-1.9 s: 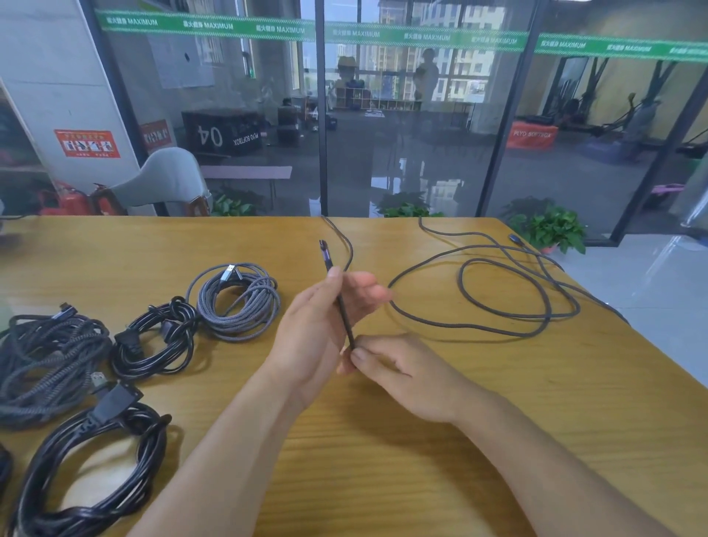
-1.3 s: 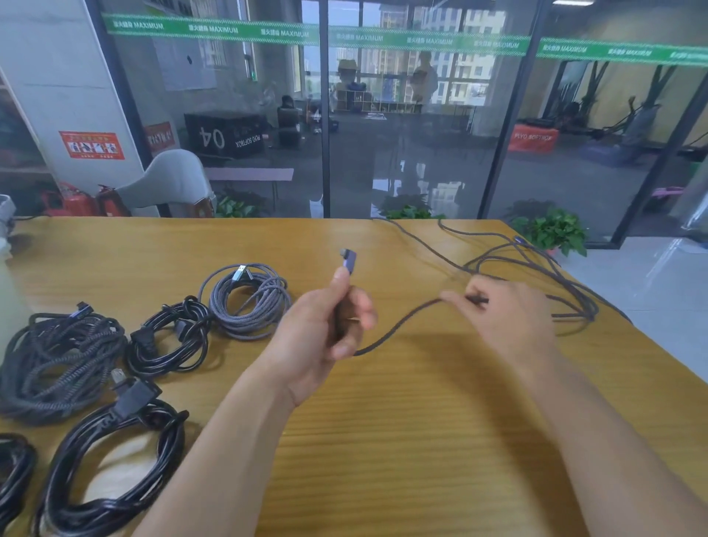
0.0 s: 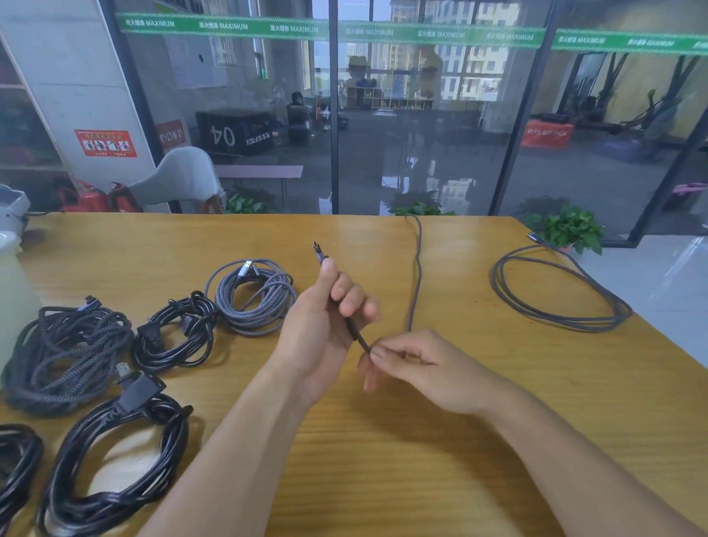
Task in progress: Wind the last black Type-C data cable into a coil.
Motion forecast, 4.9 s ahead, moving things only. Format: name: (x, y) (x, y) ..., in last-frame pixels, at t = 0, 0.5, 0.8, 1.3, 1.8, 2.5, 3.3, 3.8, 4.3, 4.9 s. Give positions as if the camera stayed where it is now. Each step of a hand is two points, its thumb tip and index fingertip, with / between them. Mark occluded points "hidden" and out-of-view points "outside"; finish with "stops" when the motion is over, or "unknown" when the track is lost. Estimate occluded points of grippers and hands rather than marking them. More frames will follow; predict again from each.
black braided Type-C cable: (354, 330) (381, 321) (394, 284) (374, 277) (364, 305) (344, 337) (409, 347) (375, 292) (353, 285) (354, 323)
left hand: (332, 260)/(337, 299) (347, 267)/(315, 308) (378, 286)/(353, 326) (372, 284)/(397, 319) (337, 267)/(367, 301) (345, 267)/(346, 305) (382, 294)/(350, 327) (389, 296)/(364, 331) (374, 286)/(370, 329) (372, 276)/(367, 310)
right hand: (372, 349)/(366, 375) (475, 314)/(483, 328) (447, 277)/(446, 295) (398, 302)/(392, 292) (415, 311)/(412, 301) (348, 386)/(364, 424) (468, 303)/(506, 317) (418, 302)/(409, 300) (397, 316)/(393, 301) (366, 398)/(360, 420)

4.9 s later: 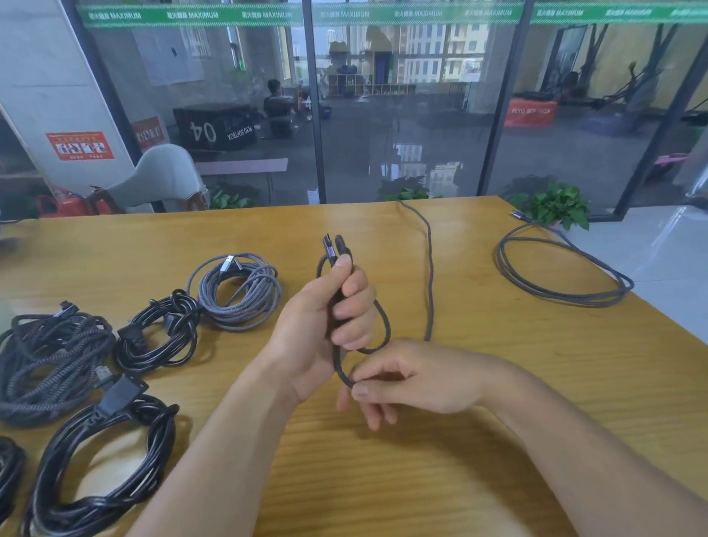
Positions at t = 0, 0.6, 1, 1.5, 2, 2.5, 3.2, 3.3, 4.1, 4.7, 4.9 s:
black braided Type-C cable: (336, 310) (377, 312) (366, 284) (343, 278) (327, 268) (343, 304) (405, 344) (411, 338) (363, 302) (385, 313) (368, 290)
left hand: (351, 261)/(347, 296) (353, 277)/(327, 312) (378, 292)/(362, 326) (367, 269)/(358, 324) (346, 263)/(326, 303) (342, 263)/(349, 298) (398, 301)/(367, 338) (393, 294)/(363, 330) (310, 243)/(311, 293) (353, 258)/(346, 310) (352, 260)/(353, 309)
right hand: (353, 384)/(348, 407) (471, 286)/(496, 295) (424, 268)/(405, 266) (382, 293)/(363, 281) (387, 314)/(391, 333) (368, 330)/(356, 352) (405, 264)/(372, 285) (406, 261)/(384, 300) (391, 346)/(381, 336) (449, 256)/(493, 291) (437, 266)/(411, 268)

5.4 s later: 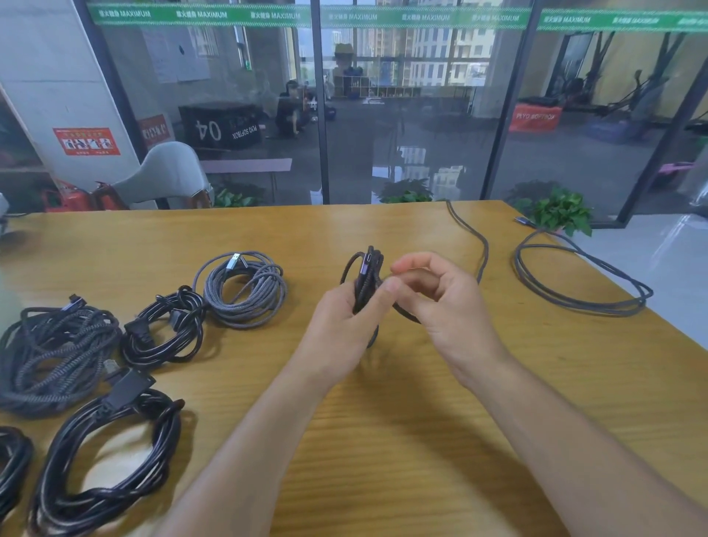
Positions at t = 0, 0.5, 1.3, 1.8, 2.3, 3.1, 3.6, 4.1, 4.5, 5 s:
black braided Type-C cable: (366, 288) (323, 277) (381, 300) (375, 273) (357, 278) (383, 292) (399, 312) (381, 279) (358, 279) (327, 262)
left hand: (395, 278)/(383, 315) (322, 259)/(325, 285) (351, 260)/(344, 295) (374, 274)/(368, 306) (379, 274)/(385, 305) (355, 252)/(362, 292) (378, 277)/(367, 314) (393, 288)/(381, 323) (381, 278)/(385, 315) (345, 264)/(337, 290)
right hand: (386, 284)/(394, 272) (413, 311)/(427, 353) (478, 300)/(511, 318) (459, 267)/(444, 269) (401, 298)/(379, 272) (354, 391)/(380, 419) (472, 287)/(511, 304) (443, 265)/(440, 252) (411, 283)/(398, 250) (406, 302)/(407, 327)

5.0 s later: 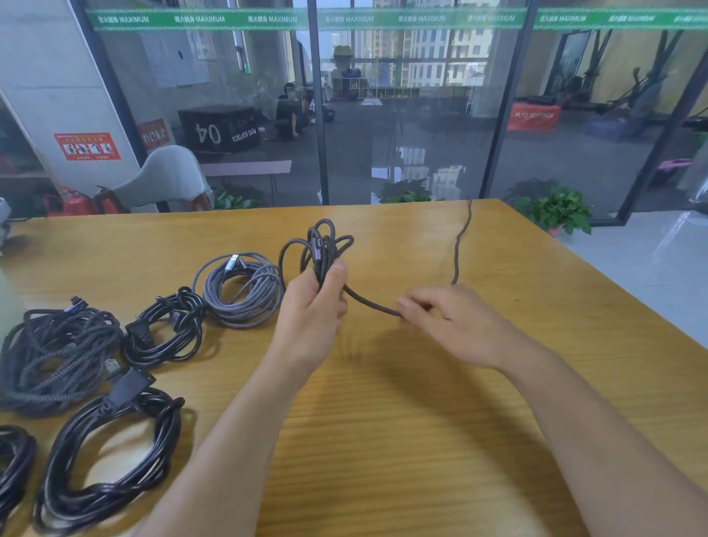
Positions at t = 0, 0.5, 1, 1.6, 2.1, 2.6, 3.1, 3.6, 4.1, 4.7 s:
black braided Type-C cable: (323, 261) (346, 279) (372, 283) (356, 284) (367, 274) (343, 275) (310, 260) (322, 272) (377, 287) (371, 281)
left hand: (340, 263)/(332, 289) (343, 259)/(349, 296) (339, 248)/(336, 286) (310, 242)/(301, 281) (374, 280)/(358, 314) (374, 271)/(353, 305) (326, 259)/(330, 280) (325, 252)/(338, 281) (342, 257)/(340, 294) (380, 285)/(368, 317)
right hand: (401, 300)/(402, 325) (354, 318)/(356, 352) (339, 360)/(380, 394) (467, 306)/(537, 305) (430, 273)/(417, 265) (410, 288)/(385, 251) (390, 310)/(384, 324) (347, 342)/(328, 359) (405, 322)/(423, 336) (460, 253)/(449, 262)

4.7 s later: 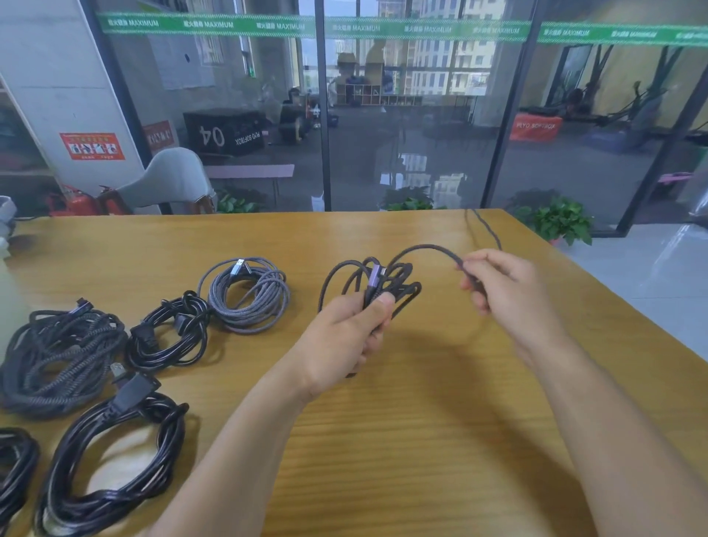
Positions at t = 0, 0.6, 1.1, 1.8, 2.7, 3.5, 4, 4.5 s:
black braided Type-C cable: (378, 290) (368, 290) (348, 292) (397, 308) (360, 286) (347, 301) (391, 299) (401, 302)
left hand: (388, 295)/(376, 326) (394, 292)/(373, 322) (348, 265)/(361, 291) (366, 274)/(358, 314) (388, 286)/(396, 325) (351, 270)/(359, 297) (372, 281)/(365, 312) (401, 312)/(383, 341)
right hand: (467, 263)/(457, 273) (389, 300)/(410, 308) (350, 372)/(341, 416) (473, 312)/(499, 320) (421, 294)/(404, 269) (366, 402)/(335, 401) (384, 366)/(413, 382) (491, 241)/(505, 275)

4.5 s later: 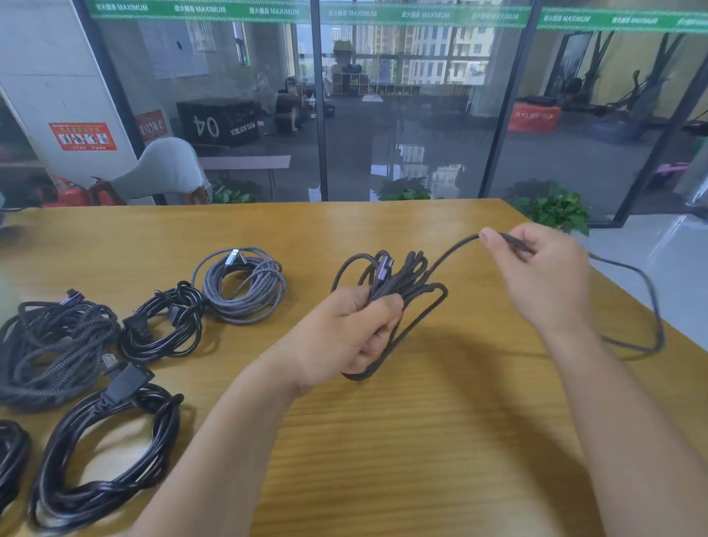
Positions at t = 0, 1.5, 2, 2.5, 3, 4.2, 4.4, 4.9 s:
black braided Type-C cable: (398, 290) (350, 272) (345, 272) (381, 290) (385, 298) (389, 327) (393, 330) (390, 335)
left hand: (398, 300)/(380, 329) (371, 272)/(366, 307) (335, 246)/(339, 273) (367, 267)/(354, 302) (366, 272)/(351, 305) (377, 282)/(371, 296) (380, 285)/(381, 291) (371, 264)/(390, 305)
right hand: (490, 228)/(504, 262) (370, 300)/(376, 301) (369, 370)/(373, 384) (428, 284)/(419, 298) (415, 297)/(414, 296) (396, 275)/(389, 296) (413, 255)/(387, 288) (413, 257)/(418, 301)

